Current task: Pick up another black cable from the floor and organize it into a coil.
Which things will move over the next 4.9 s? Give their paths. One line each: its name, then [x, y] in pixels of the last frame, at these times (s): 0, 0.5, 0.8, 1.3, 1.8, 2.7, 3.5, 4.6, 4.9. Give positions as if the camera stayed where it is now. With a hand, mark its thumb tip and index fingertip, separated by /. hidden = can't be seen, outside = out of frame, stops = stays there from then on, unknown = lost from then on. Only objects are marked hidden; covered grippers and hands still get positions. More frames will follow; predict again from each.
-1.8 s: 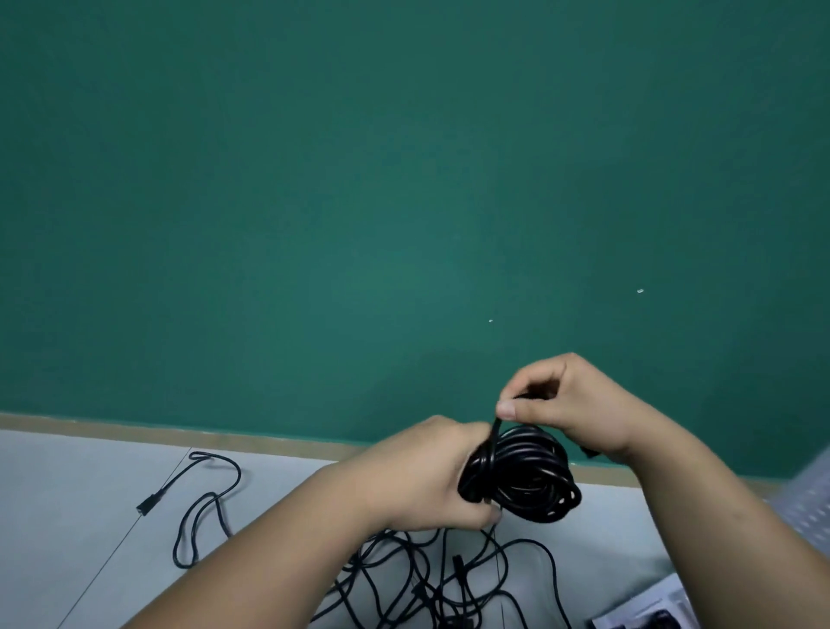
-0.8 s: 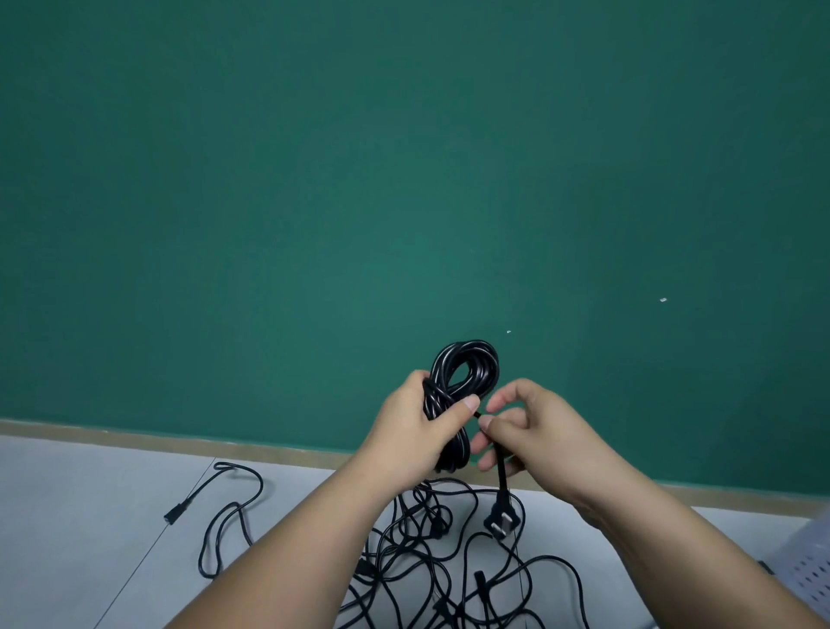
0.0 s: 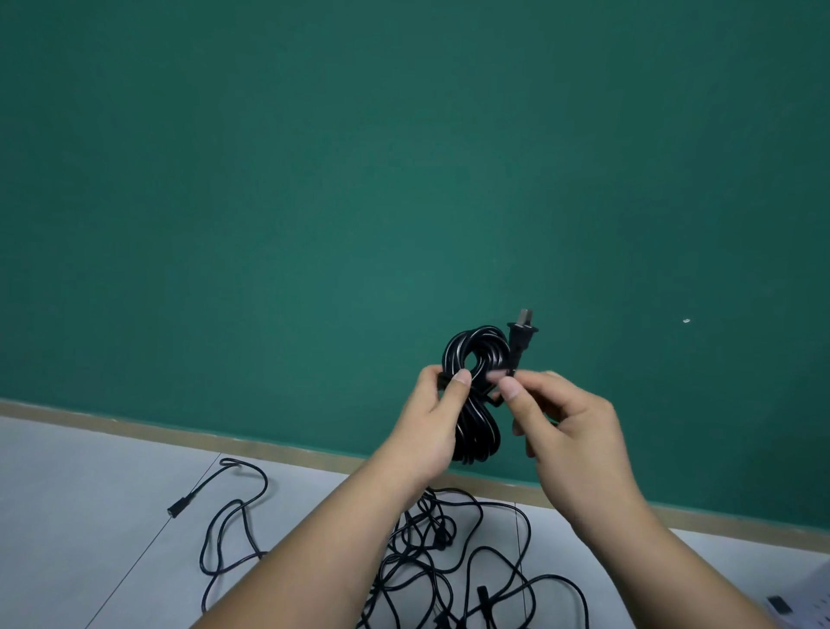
black power cable: [476, 386] [474, 369] [484, 371] [499, 370] [503, 373] [510, 371] [520, 383] [501, 380] [498, 384]
left hand: [465, 366]/[469, 373] [460, 361]/[465, 363] [477, 365]/[474, 356] [486, 374]/[484, 363] [491, 369]/[490, 365] [502, 373]/[497, 375] [517, 392]/[503, 370] [524, 391]/[491, 366] [496, 370]/[496, 359]
right hand: [508, 381]/[493, 379] [487, 380]/[495, 417] [511, 364]/[509, 410] [521, 364]/[511, 406] [522, 353]/[524, 387] [519, 372]/[518, 352] [529, 379]/[532, 356] [523, 391]/[517, 348] [507, 409]/[512, 340]

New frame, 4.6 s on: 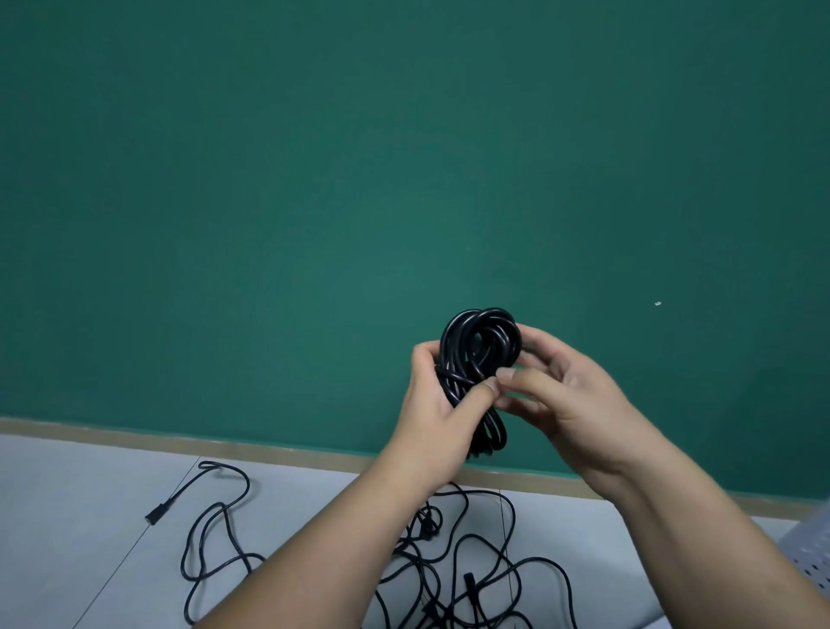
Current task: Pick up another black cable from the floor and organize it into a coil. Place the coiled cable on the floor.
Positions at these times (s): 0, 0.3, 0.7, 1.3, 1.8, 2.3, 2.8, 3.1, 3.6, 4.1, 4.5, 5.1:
black power cable: [475, 368] [471, 372] [479, 374] [470, 374] [460, 351] [446, 364] [456, 372] [522, 409] [573, 440] [560, 468] [656, 572] outside
left hand: [497, 378]/[464, 355] [468, 359]/[469, 348] [467, 362]/[473, 351] [460, 367]/[476, 348] [438, 332]/[461, 332] [449, 339]/[441, 340] [474, 354]/[451, 345] [543, 409]/[503, 385] [578, 435]/[583, 450] [585, 474]/[549, 460] [638, 550]/[624, 574] outside
right hand: [497, 378]/[490, 336] [480, 397]/[484, 328] [477, 402]/[472, 374] [459, 396]/[475, 375] [456, 359]/[461, 356] [472, 384]/[452, 362] [516, 347]/[502, 334] [535, 338]/[514, 348] [565, 340]/[548, 351] [581, 391]/[569, 402] [646, 579]/[611, 564] outside

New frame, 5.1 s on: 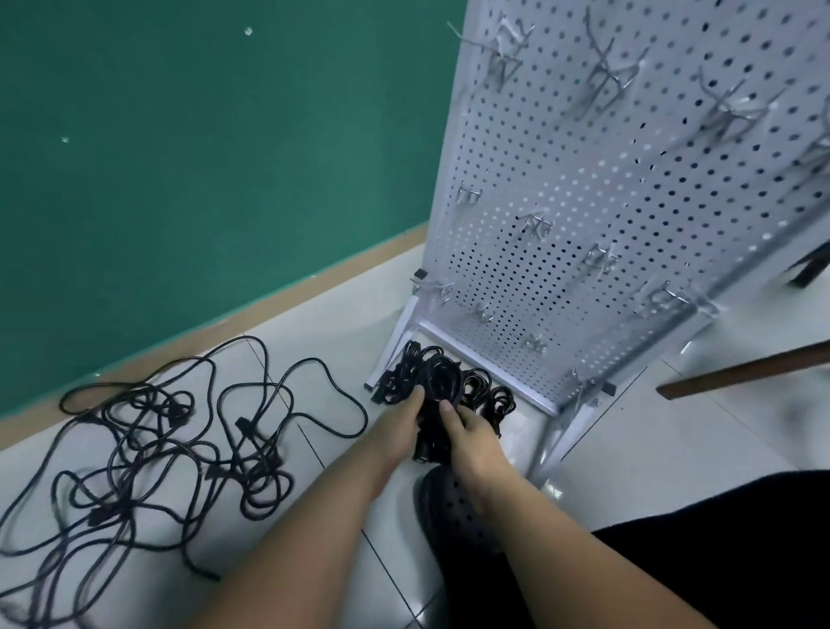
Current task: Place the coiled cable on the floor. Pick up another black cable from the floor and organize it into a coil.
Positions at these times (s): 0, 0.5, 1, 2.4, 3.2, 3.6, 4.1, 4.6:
black power cable: [437, 402] [532, 406] [529, 411] [496, 421] [496, 421] hidden hidden hidden
black power cable: [266, 434] [266, 434] [266, 434] [266, 434] [235, 436] [146, 432] outside outside
left hand: [423, 390]/[447, 404] [453, 442]/[438, 416] [425, 447]/[409, 422] [242, 504]/[195, 487] [210, 559]/[165, 542] [109, 414]/[85, 391] outside outside
right hand: [439, 402]/[430, 415] [532, 420]/[536, 437] [517, 435]/[527, 441] [269, 461]/[274, 422] [231, 463]/[236, 447] [124, 403]/[149, 407] outside outside

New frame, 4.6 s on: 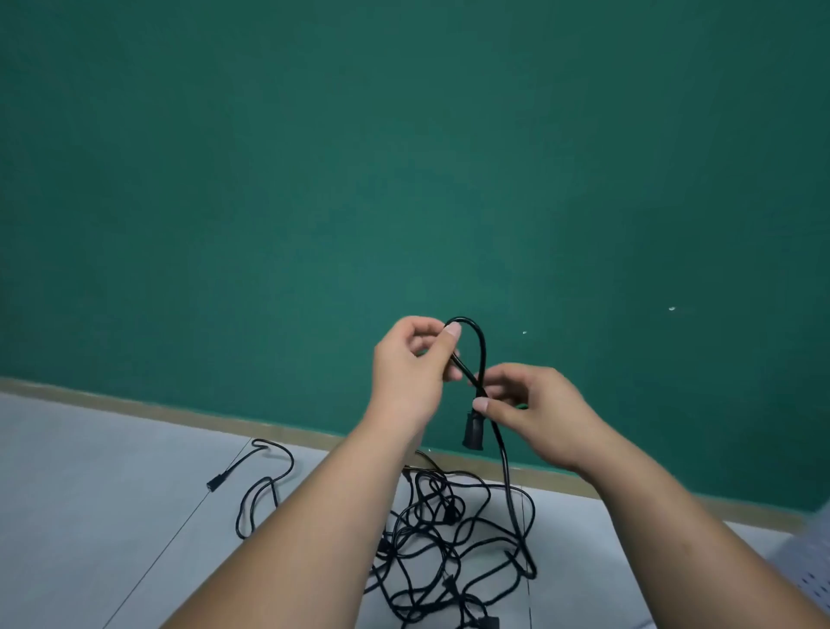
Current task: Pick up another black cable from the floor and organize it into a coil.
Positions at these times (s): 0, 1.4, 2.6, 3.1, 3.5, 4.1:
black power cable: [480, 386] [523, 383] [506, 384] [469, 371] [470, 390] [508, 370]
left hand: [453, 328]/[443, 336] [527, 395]/[527, 375] [504, 385]/[519, 390] [476, 343]/[490, 346] [450, 359]/[465, 361] [508, 360]/[524, 389]
right hand: [474, 405]/[474, 387] [552, 333]/[549, 316] [530, 357]/[528, 337] [496, 381]/[483, 407] [521, 366]/[514, 347] [533, 352]/[537, 334]

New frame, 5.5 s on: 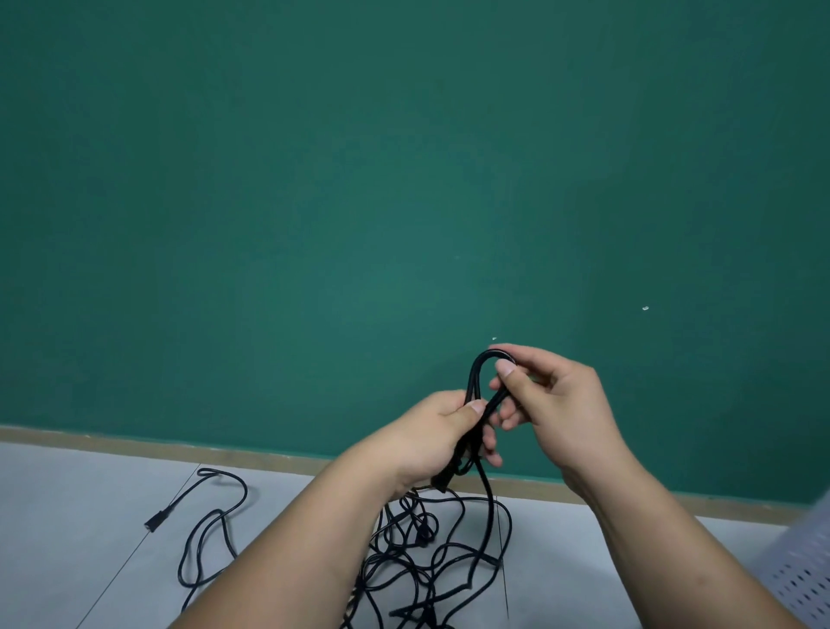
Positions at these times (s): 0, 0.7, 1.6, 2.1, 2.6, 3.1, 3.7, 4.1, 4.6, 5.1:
black power cable: [479, 405] [483, 388] [408, 368] [487, 394] [487, 396] [477, 393] [492, 384] [489, 401] [496, 429] [428, 375]
left hand: [480, 401]/[492, 425] [490, 383]/[509, 400] [424, 348]/[424, 364] [496, 414]/[492, 418] [505, 413]/[493, 430] [492, 399]/[492, 404] [494, 393]/[504, 408] [498, 402]/[511, 409] [516, 427]/[526, 450] [438, 356]/[447, 364]
right hand: [503, 366]/[492, 350] [518, 354]/[509, 337] [499, 364]/[494, 360] [513, 362]/[504, 349] [514, 357]/[494, 346] [512, 356]/[499, 343] [530, 355]/[507, 331] [492, 368]/[487, 352] [500, 372]/[511, 390] [472, 397]/[450, 438]

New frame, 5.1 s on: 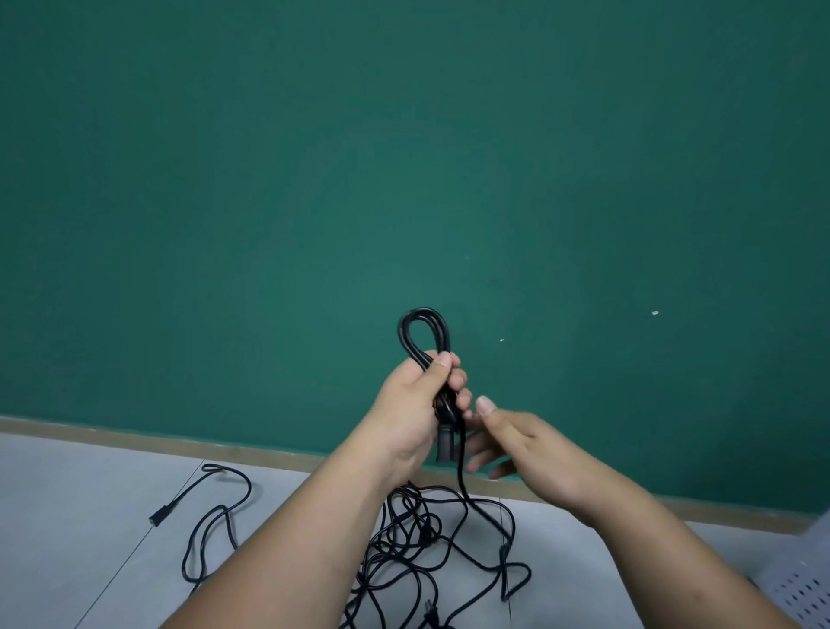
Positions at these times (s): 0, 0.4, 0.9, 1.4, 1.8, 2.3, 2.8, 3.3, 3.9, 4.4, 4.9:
black power cable: [438, 376] [375, 338] [491, 400] [449, 361] [486, 364] [490, 371] [488, 404] [496, 408] [502, 392] [512, 421] [500, 450]
left hand: [449, 357]/[458, 365] [378, 334]/[393, 333] [520, 400]/[520, 410] [456, 360]/[470, 378] [481, 354]/[490, 399] [484, 365]/[497, 410] [509, 411]/[512, 430] [521, 425]/[504, 440] [523, 401]/[508, 416] [514, 383]/[525, 425] [529, 426]/[533, 450]
right hand: [483, 399]/[460, 439] [469, 440]/[477, 450] [508, 392]/[515, 376] [515, 390]/[517, 405] [522, 360]/[512, 367] [510, 365]/[521, 415] [510, 377]/[494, 357] [507, 373]/[496, 379] [528, 344]/[512, 370] [535, 348]/[541, 391] [514, 357]/[501, 398]

